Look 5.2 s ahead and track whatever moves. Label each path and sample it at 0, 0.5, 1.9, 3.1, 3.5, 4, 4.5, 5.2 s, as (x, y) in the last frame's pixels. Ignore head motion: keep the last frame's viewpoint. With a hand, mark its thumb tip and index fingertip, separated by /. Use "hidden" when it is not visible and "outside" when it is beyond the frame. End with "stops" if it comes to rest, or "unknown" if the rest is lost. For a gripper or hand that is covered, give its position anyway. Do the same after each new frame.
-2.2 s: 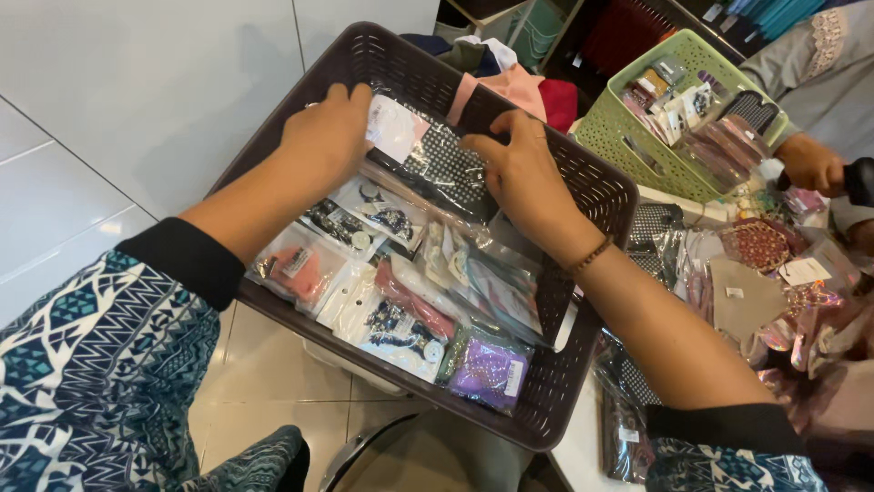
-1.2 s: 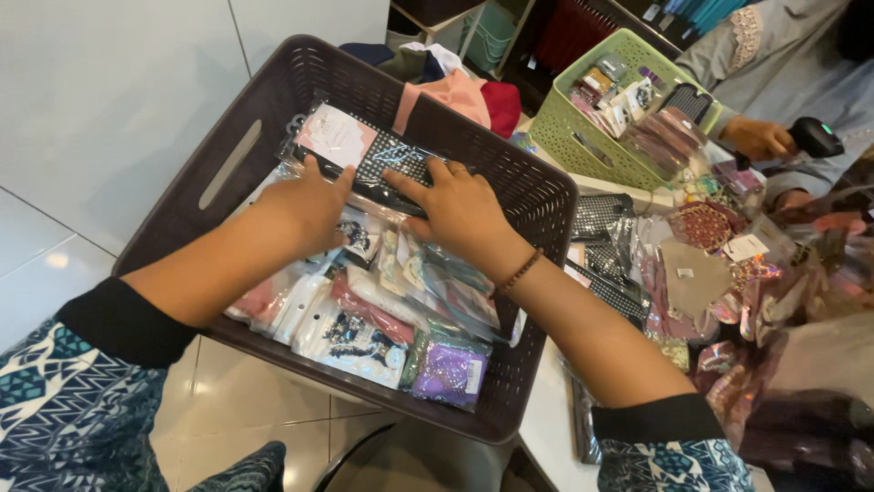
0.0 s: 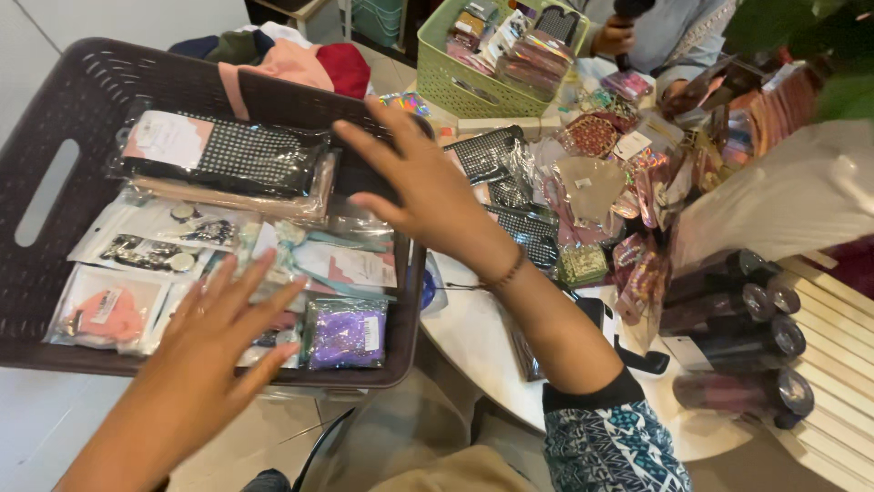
black dotted socks in clear packet: (524, 342) (524, 342) (543, 333) (512, 310) (517, 314) stops
black and white barcode scanner: (610, 332) (610, 332) (621, 343) (621, 352) (596, 372) (567, 407) (576, 421) (583, 374)
left hand: (289, 354)/(304, 283) (532, 361)/(547, 358) (512, 331)/(505, 317) (521, 321)/(506, 294) (523, 330)/(513, 299) stops
right hand: (352, 198)/(341, 127) (605, 351)/(627, 327) (603, 367)/(634, 347) (596, 375)/(636, 361) (573, 403)/(576, 402) (557, 455)/(547, 479) (568, 472)/outside (563, 415)/(591, 397)

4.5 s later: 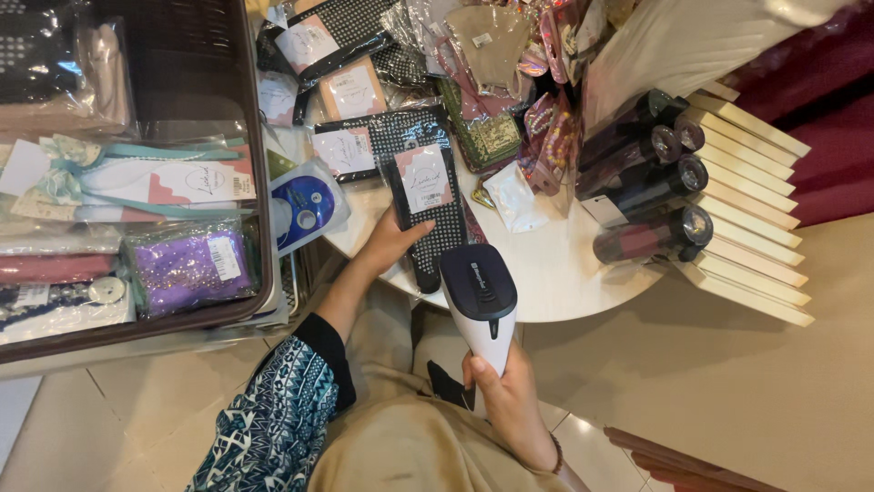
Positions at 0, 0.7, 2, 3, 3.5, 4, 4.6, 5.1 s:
black dotted socks in clear packet: (430, 212) (434, 213) (418, 245) (49, 145) (105, 162) (44, 178) stops
black and white barcode scanner: (479, 303) (494, 256) (497, 209) (497, 209) (497, 209) (497, 209) (497, 209) (506, 215)
left hand: (432, 221)/(422, 192) (435, 227)/(422, 194) (412, 278)/(386, 236) outside outside outside (411, 292)/(412, 285) (363, 190)/(343, 129)
right hand: (477, 354)/(472, 376) (480, 300)/(507, 276) (444, 255)/(444, 223) outside (75, 227)/(6, 188) (56, 252)/outside (482, 216)/(498, 175) (498, 246)/(515, 212)

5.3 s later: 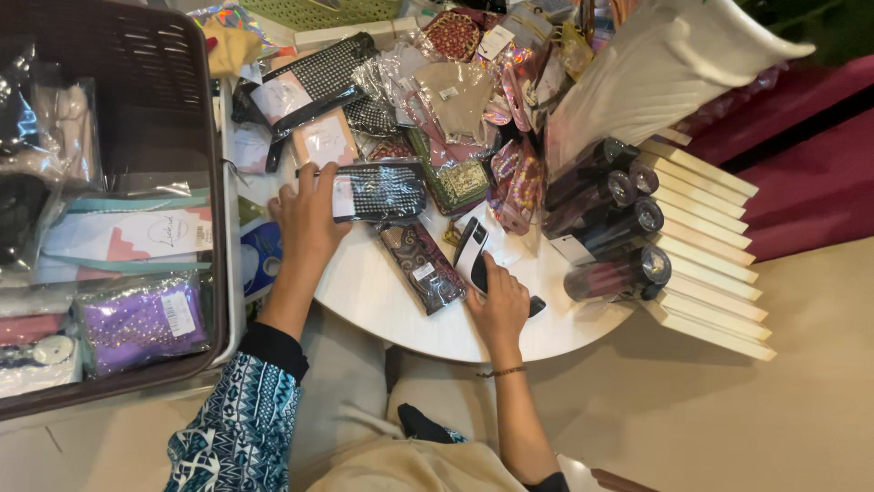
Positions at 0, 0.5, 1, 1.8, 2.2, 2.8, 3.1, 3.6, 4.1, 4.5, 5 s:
black dotted socks in clear packet: (369, 193) (395, 178) (410, 178) (407, 262) (405, 263) (405, 258) (405, 260) (405, 260) (405, 261) (405, 264) (397, 274)
black and white barcode scanner: (478, 257) (480, 256) (479, 256) (487, 258) (497, 278) (421, 338) (431, 339) (438, 336) (439, 323) (487, 269) (489, 273)
left hand: (345, 228)/(332, 167) (350, 196)/(295, 159) (375, 177)/(358, 163) (394, 246)/(369, 204) (401, 253)/(367, 201) (402, 254)/(370, 202) (404, 256)/(370, 202) (402, 253)/(370, 202) (403, 255)/(366, 200) (402, 253)/(366, 198) (392, 267)/(346, 219)
right hand: (470, 286)/(486, 254) (473, 283)/(488, 252) (472, 282)/(489, 252) (468, 283)/(497, 254) (466, 307)/(499, 283) (399, 380)/(405, 399) (408, 381)/(416, 407) (413, 378)/(421, 405) (420, 358)/(440, 334) (485, 307)/(500, 271) (459, 307)/(470, 272)

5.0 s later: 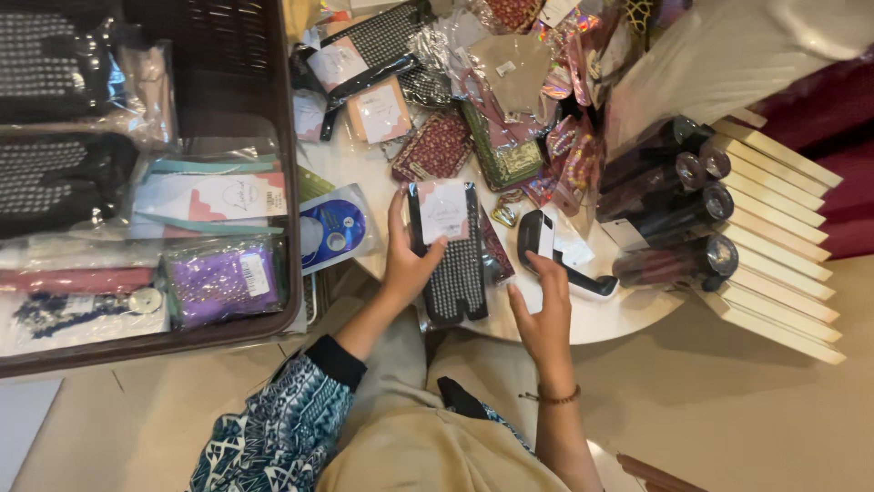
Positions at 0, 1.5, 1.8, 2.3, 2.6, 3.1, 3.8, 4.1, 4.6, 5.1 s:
black dotted socks in clear packet: (448, 249) (66, 201) (78, 197) (55, 191) (72, 168) stops
black dotted socks packet with hook: (366, 52) (366, 52) (366, 52) (366, 52) (366, 52) (366, 52) (366, 52) (362, 44) (398, 79) (451, 203)
left hand: (446, 242)/(403, 190) (22, 290)/outside (41, 285)/outside (33, 279)/outside outside (309, 362)/(320, 314) (361, 133)/(328, 123) (327, 77)/(324, 91) (357, 127)/(339, 134) (357, 189)/(354, 183)
right hand: (512, 286)/(527, 252) (112, 252)/(52, 191) (144, 270)/(66, 196) (129, 265)/(48, 193) (177, 265)/(95, 197) (485, 222)/(485, 191) (512, 262)/(554, 234) stops

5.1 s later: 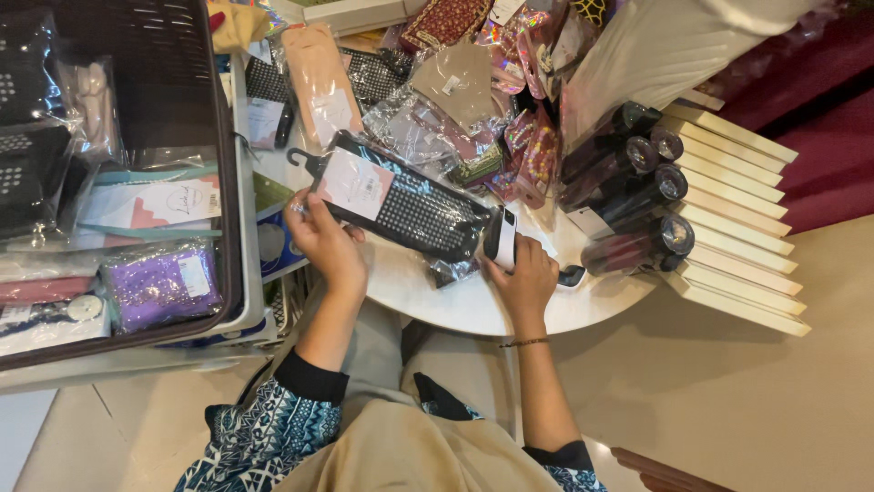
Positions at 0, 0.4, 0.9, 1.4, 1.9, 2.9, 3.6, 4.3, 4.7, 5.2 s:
black dotted socks packet with hook: (399, 205) (437, 232) (449, 236) (446, 237) (446, 237) (446, 237) (446, 237) (454, 252) (439, 262) outside
black and white barcode scanner: (507, 242) (505, 248) (512, 245) (463, 287) (452, 306) (442, 305) (489, 248) (440, 305) stops
left hand: (310, 198)/(307, 192) (412, 222)/(352, 186) (444, 261)/(428, 202) (443, 265)/(429, 208) (441, 266)/(427, 210) (439, 262)/(427, 210) (441, 262)/(427, 206) (444, 275)/(438, 249) (414, 322)/(391, 306) outside
right hand: (483, 260)/(517, 236) (490, 270)/(517, 241) (493, 263)/(529, 241) (459, 315)/(476, 309) (462, 343)/(468, 346) (473, 343)/(470, 354) (490, 280)/(521, 254) (456, 287)/(482, 261) (472, 278)/(481, 260) outside

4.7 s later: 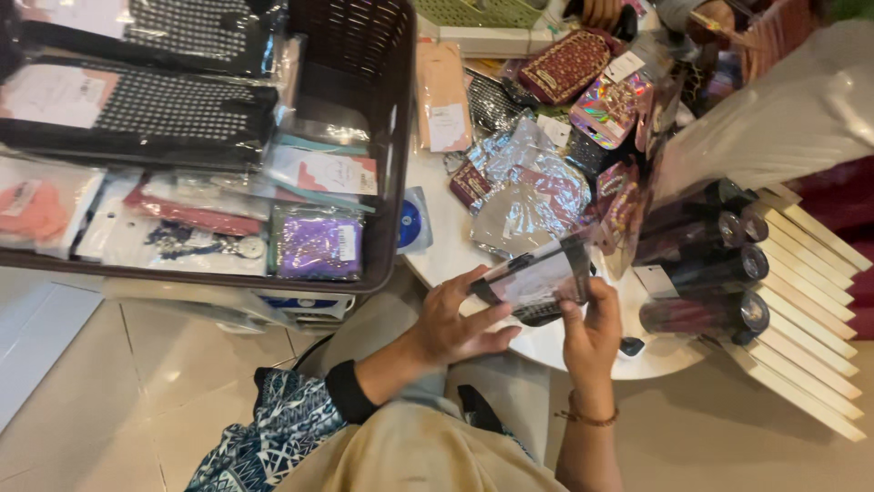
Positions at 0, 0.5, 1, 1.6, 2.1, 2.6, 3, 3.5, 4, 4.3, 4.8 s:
black dotted socks packet with hook: (535, 280) (228, 50) (189, 48) (196, 51) (178, 40) (230, 63) stops
black and white barcode scanner: (621, 339) (621, 339) (621, 339) (621, 339) (621, 339) (621, 339) (613, 296) (607, 298) (602, 296) (600, 298) (617, 311)
peach socks in clear packet: (442, 96) (442, 96) (442, 96) (442, 96) (442, 96) (442, 96) (442, 96) (439, 104) (530, 190) (516, 234) (519, 236)
left hand: (517, 329)/(513, 308) outside (130, 197)/(138, 166) (146, 208)/(159, 185) (32, 139)/(18, 169) (374, 322)/(368, 289) (498, 224)/(507, 203) (446, 136)/(402, 117) (486, 159)/(473, 148) (479, 194)/(469, 185) (491, 217)/(468, 175)
right hand: (569, 302)/(580, 288) (313, 71)/(313, 11) (214, 10)/outside (192, 84)/(187, 7) (231, 101)/(216, 16) (568, 227)/(569, 210) (613, 307)/(622, 294) (596, 317)/(599, 307) (560, 325)/(597, 298) (561, 323)/(595, 296) (580, 343)/(626, 328)

